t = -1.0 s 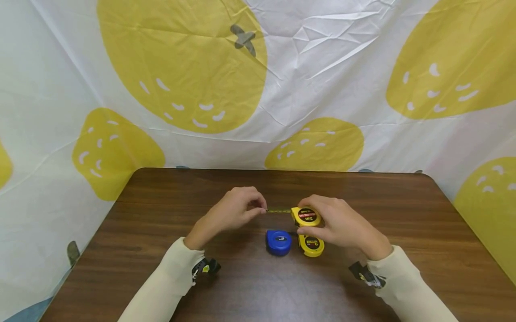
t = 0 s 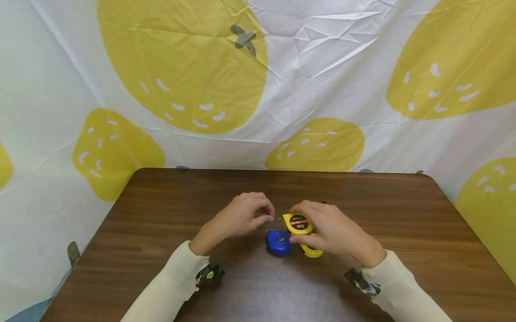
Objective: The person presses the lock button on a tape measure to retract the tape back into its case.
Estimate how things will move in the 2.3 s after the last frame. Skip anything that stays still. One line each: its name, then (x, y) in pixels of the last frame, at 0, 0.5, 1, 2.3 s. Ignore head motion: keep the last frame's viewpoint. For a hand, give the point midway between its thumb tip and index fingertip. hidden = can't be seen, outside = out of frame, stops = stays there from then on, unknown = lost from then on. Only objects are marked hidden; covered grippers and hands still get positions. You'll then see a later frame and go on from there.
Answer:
yellow tape measure with black and red label: (298, 224) (293, 226) (293, 225) (344, 236)
left hand: (275, 215) (278, 217) (279, 216) (253, 198)
right hand: (291, 223) (286, 225) (286, 224) (338, 236)

